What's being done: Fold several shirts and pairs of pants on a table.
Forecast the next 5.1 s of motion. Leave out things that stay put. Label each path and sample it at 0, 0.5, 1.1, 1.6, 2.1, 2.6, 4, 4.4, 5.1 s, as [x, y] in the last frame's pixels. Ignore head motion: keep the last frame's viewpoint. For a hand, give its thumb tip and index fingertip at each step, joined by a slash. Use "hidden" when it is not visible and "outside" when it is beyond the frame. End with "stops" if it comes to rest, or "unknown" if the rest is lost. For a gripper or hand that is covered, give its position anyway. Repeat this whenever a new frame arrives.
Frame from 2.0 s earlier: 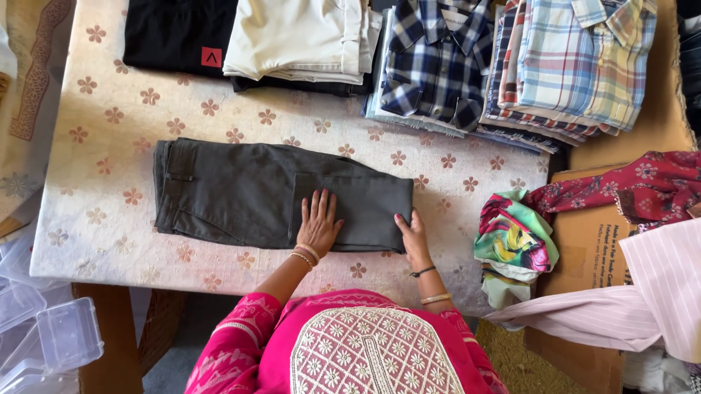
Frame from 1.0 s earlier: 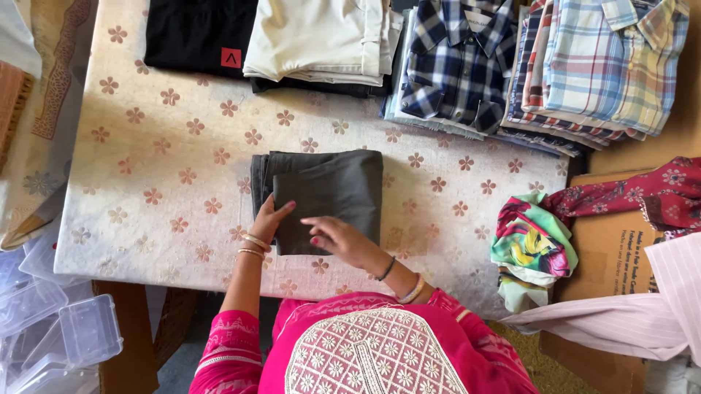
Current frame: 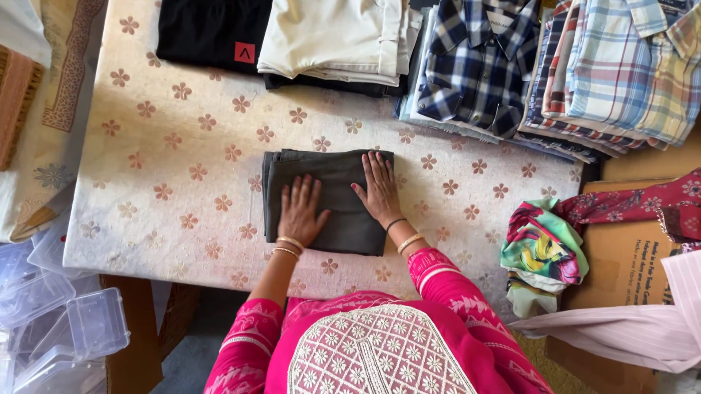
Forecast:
dark gray pants: [328, 201] [329, 202] [333, 196] [358, 188] [360, 193] [358, 193] [356, 196] [359, 193] [336, 148]
left hand: [331, 211]/[318, 180] [301, 178]/[278, 136] [292, 178]/[291, 155] [297, 228]/[308, 216] [364, 231]/[365, 213] [321, 194]/[300, 167] [300, 209]/[282, 193] [307, 200]/[286, 200] [274, 159]/[272, 135]
right hand: [351, 184]/[365, 153] [373, 203]/[385, 173] [379, 178]/[384, 171] [403, 247]/[393, 238] [376, 211]/[378, 193] [388, 197]/[406, 171] [411, 228]/[424, 209] [402, 198]/[425, 180] [390, 166]/[394, 147]

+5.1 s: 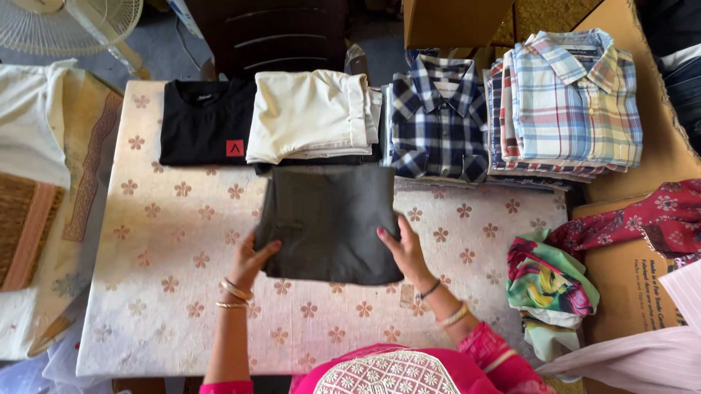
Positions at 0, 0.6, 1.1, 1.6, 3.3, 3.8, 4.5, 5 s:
dark gray pants: [330, 224] [308, 107] [306, 109] [330, 97] stops
pale pink striped shirt: [681, 323] [681, 323] [681, 323] [681, 323] [681, 323] outside outside [604, 243]
left hand: [278, 243]/[274, 223] [265, 131]/[251, 121] [253, 129]/[231, 116] [330, 290]/[317, 266] unknown
right hand: [380, 231]/[381, 214] [355, 116]/[366, 89] [364, 131]/[360, 112] [368, 272]/[366, 248] [467, 326]/[471, 315] outside [663, 372]/[670, 363] outside

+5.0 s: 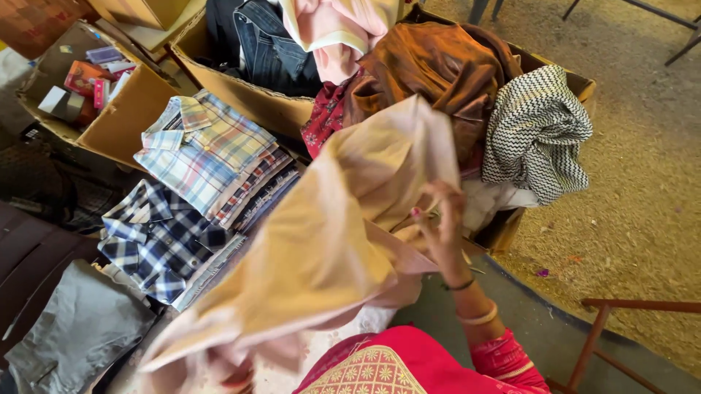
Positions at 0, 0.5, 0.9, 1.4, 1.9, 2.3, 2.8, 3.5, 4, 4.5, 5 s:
pale pink striped shirt: [323, 241] [249, 345] outside outside outside outside outside outside outside outside outside
left hand: [286, 366]/[278, 335] [211, 371]/[207, 351] outside outside outside outside outside outside outside outside outside
right hand: [413, 210]/[425, 190] [418, 228]/[433, 213] [342, 312]/[336, 297] outside outside outside [274, 345]/[263, 335] [361, 361]/[335, 346] [364, 379]/[341, 342] [369, 389]/[352, 371] [357, 377]/[349, 354]

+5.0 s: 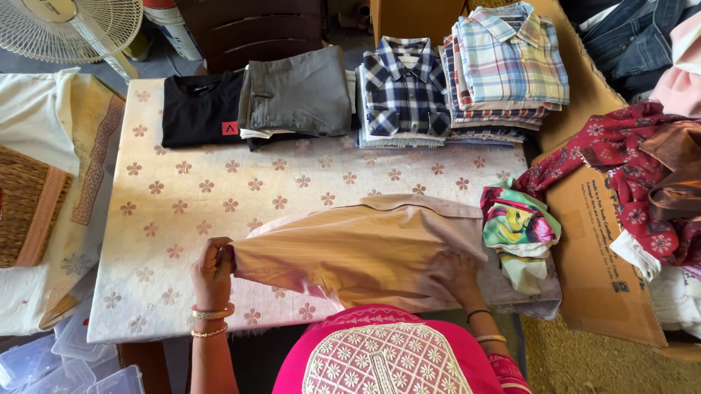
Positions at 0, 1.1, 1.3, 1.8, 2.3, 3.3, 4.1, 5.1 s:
pale pink striped shirt: [367, 252] [358, 252] [353, 253] [341, 256] [343, 292] [351, 213] stops
left hand: [229, 245]/[232, 245] [234, 267]/[237, 253] [226, 287]/[236, 270] [192, 277]/[201, 263] [166, 296]/[180, 285] [240, 271]/[220, 277] [241, 279]/[233, 278] [260, 174]/[268, 171]
right hand: [434, 271]/[445, 252] [417, 249]/[422, 248] [399, 276]/[408, 247] [440, 245]/[439, 237] [518, 293]/[514, 271] [453, 257]/[473, 250] [452, 221]/[461, 211] [448, 231]/[442, 214]

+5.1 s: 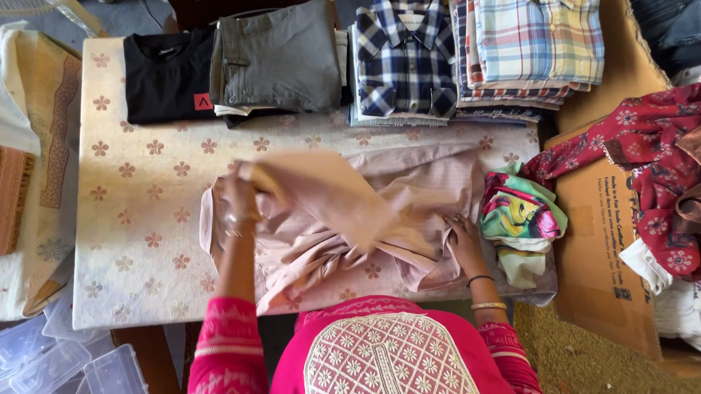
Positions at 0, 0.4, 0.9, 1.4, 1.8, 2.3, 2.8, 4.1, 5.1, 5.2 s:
pale pink striped shirt: [342, 219] [340, 210] [341, 209] [343, 205] [344, 200] [347, 202] [350, 212] [345, 227] [351, 227] [350, 225]
left hand: [243, 172]/[252, 167] [242, 218]/[228, 209] [295, 276]/[291, 265] [279, 227]/[277, 226] [271, 240]/[270, 239] [267, 259]/[268, 254] [284, 262]/[284, 259] [257, 269]/[235, 273] [318, 256]/[313, 232] [294, 251]/[285, 226]
right hand: [451, 233]/[445, 216] [457, 243]/[465, 228] [403, 256]/[415, 236] [353, 250]/[366, 222] [356, 273]/[357, 274] [417, 220]/[419, 218] [385, 295]/[386, 296] [432, 256]/[455, 238] [361, 261]/[356, 241] [399, 240]/[408, 215]

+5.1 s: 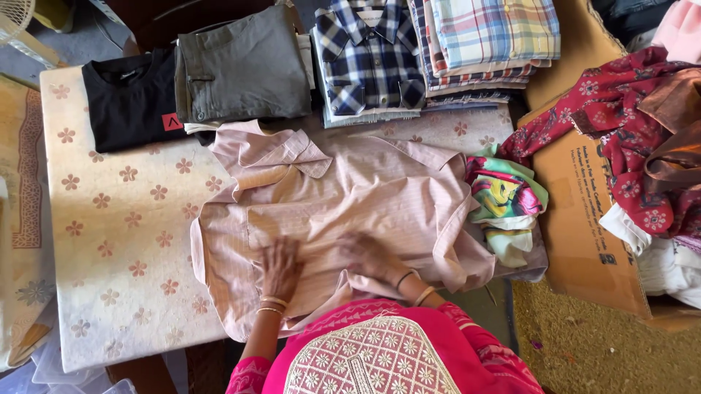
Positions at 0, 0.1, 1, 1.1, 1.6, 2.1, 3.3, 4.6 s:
pale pink striped shirt: [334, 228] [333, 226] [331, 209] [330, 208] [327, 209] [329, 209] [330, 210] [337, 211]
left hand: [305, 261]/[297, 237] [280, 259]/[268, 235] [213, 172]/[210, 163] [217, 171]/[206, 164] [259, 215]/[239, 200] [273, 211]/[247, 195] [235, 258]/[212, 242] [224, 146]/[220, 145]
right hand: [348, 260]/[341, 241] [383, 235]/[389, 209] [425, 124]/[425, 119] [423, 120]/[425, 115] [314, 250]/[303, 224] [412, 171]/[425, 148] [436, 212]/[447, 191] [425, 125]/[447, 112]

